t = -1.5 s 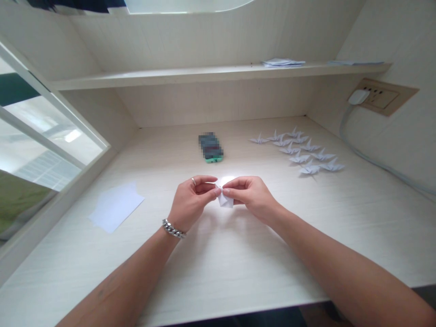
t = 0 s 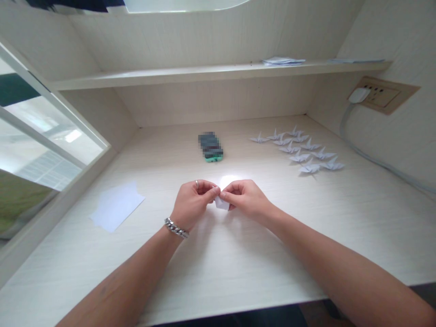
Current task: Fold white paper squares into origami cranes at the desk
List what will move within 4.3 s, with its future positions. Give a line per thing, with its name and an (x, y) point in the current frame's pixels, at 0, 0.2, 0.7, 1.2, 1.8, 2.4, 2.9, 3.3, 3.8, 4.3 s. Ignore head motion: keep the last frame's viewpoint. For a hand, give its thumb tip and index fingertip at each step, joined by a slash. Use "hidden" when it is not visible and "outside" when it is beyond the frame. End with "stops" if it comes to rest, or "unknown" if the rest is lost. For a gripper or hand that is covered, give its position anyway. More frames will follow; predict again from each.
partly folded white origami paper: (222, 200) (223, 200) (220, 197) (218, 192) (222, 196) (224, 195) (225, 201) (204, 188) (216, 189) (226, 189)
left hand: (223, 190)/(220, 193) (225, 190)/(222, 196) (223, 188)/(220, 195) (217, 182)/(213, 188) (223, 186)/(219, 191) (216, 179)/(221, 190) (223, 188)/(222, 194) (202, 175)/(201, 180) (212, 178)/(210, 182) (221, 188)/(221, 193)
right hand: (219, 194)/(221, 202) (218, 193)/(222, 201) (218, 190)/(224, 201) (222, 188)/(225, 196) (221, 188)/(224, 196) (222, 189)/(226, 197) (224, 192)/(227, 199) (229, 194)/(229, 198) (226, 190)/(227, 194) (224, 188)/(229, 197)

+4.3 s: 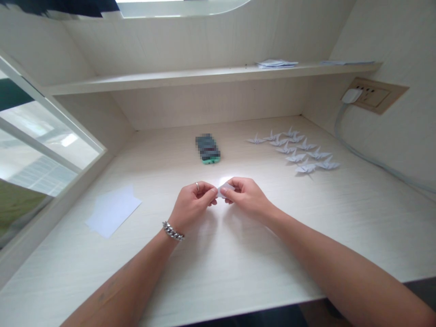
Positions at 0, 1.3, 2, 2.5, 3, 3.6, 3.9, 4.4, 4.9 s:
partly folded white origami paper: (223, 191) (232, 183) (220, 195) (218, 194) (216, 191) (217, 184) (217, 180) (219, 185) (221, 191)
left hand: (219, 191)/(218, 196) (217, 196)/(217, 199) (217, 186)/(214, 191) (219, 187)/(215, 193) (216, 185)/(214, 194) (223, 193)/(223, 185) (218, 187)/(222, 189) (219, 191)/(221, 201) (221, 187)/(220, 194)
right hand: (221, 190)/(226, 199) (231, 179)/(234, 185) (218, 195)/(221, 203) (218, 191)/(218, 199) (221, 195)/(219, 185) (220, 189)/(219, 186) (218, 188)/(216, 191) (223, 181)/(221, 182) (222, 183)/(224, 186)

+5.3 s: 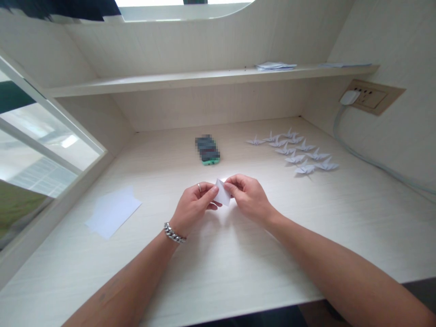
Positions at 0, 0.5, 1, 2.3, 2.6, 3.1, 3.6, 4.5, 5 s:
partly folded white origami paper: (223, 193) (220, 192) (218, 194) (220, 194) (223, 197) (220, 201) (221, 200) (219, 190) (213, 195)
left hand: (221, 189)/(223, 193) (221, 190)/(220, 192) (223, 194)/(216, 197) (218, 192)/(214, 184) (218, 189)/(219, 189) (216, 192)/(217, 193) (217, 192)/(218, 191) (215, 192)/(212, 190) (219, 198)/(215, 186)
right hand: (225, 185)/(223, 191) (220, 187)/(223, 188) (219, 191)/(219, 187) (219, 185)/(218, 190) (219, 189)/(219, 191) (218, 192)/(219, 194) (219, 191)/(218, 195) (223, 184)/(217, 182) (222, 185)/(218, 185)

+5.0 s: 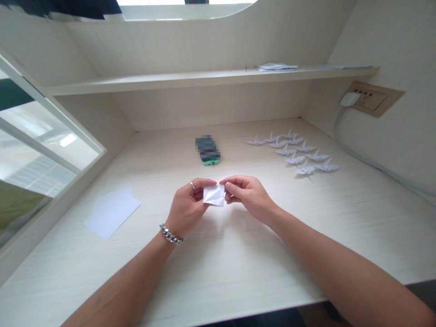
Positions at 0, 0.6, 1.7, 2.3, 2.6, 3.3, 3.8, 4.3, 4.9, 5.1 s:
left hand: (221, 198)/(217, 186) (218, 192)/(215, 192) (217, 197)/(220, 190) (223, 198)/(229, 193) (220, 189)/(218, 186) (222, 191)/(223, 187) (223, 190)/(227, 185) (222, 196)/(223, 183) (220, 196)/(225, 186) (220, 196)/(226, 187)
right hand: (224, 184)/(220, 185) (220, 189)/(219, 191) (229, 191)/(219, 189) (221, 188)/(218, 183) (222, 189)/(220, 183) (220, 194)/(216, 190) (221, 196)/(218, 190) (225, 192)/(221, 188) (223, 195)/(221, 191) (223, 195)/(219, 192)

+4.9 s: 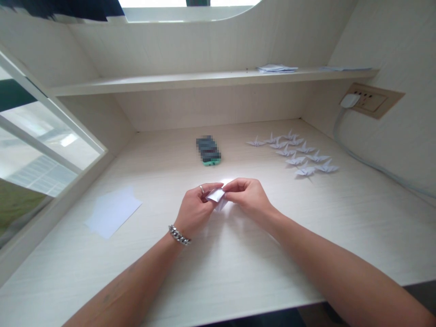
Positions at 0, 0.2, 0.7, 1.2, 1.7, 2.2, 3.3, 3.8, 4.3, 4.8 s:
partly folded white origami paper: (217, 197) (218, 198) (221, 204) (221, 208) (219, 198) (219, 196) (223, 194) (227, 194) stops
left hand: (220, 197)/(225, 186) (221, 197)/(227, 188) (223, 208)/(225, 210) (222, 211)/(224, 214) (219, 198)/(224, 186) (221, 195)/(220, 188) (224, 193)/(226, 189) (228, 196)/(230, 195) (221, 188)/(223, 191) (222, 193)/(225, 191)
right hand: (223, 196)/(221, 191) (223, 196)/(219, 192) (222, 196)/(218, 196) (218, 200)/(219, 200) (225, 194)/(222, 188) (226, 194)/(222, 187) (222, 190)/(223, 191) stops

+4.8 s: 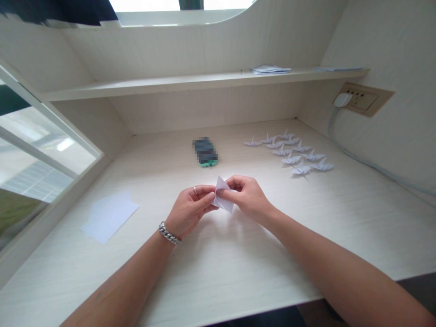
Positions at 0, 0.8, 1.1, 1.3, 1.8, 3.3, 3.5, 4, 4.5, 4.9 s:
partly folded white origami paper: (223, 194) (219, 196) (220, 204) (222, 212) (222, 211) (220, 213) (219, 211) (216, 199) (218, 195) (218, 191)
left hand: (218, 195)/(221, 192) (221, 194)/(220, 194) (221, 200)/(221, 204) (223, 206)/(220, 213) (224, 205)/(220, 212) (221, 209)/(220, 214) (221, 208)/(220, 212) (220, 194)/(219, 199) (225, 198)/(217, 187) (228, 204)/(218, 183)
right hand: (219, 192)/(222, 194) (217, 189)/(211, 194) (219, 193)/(216, 187) (221, 196)/(217, 189) (219, 196)/(217, 187) (220, 193)/(218, 186) (227, 178)/(224, 178) (217, 192)/(215, 194) (217, 193)/(219, 190) (218, 189)/(222, 187)

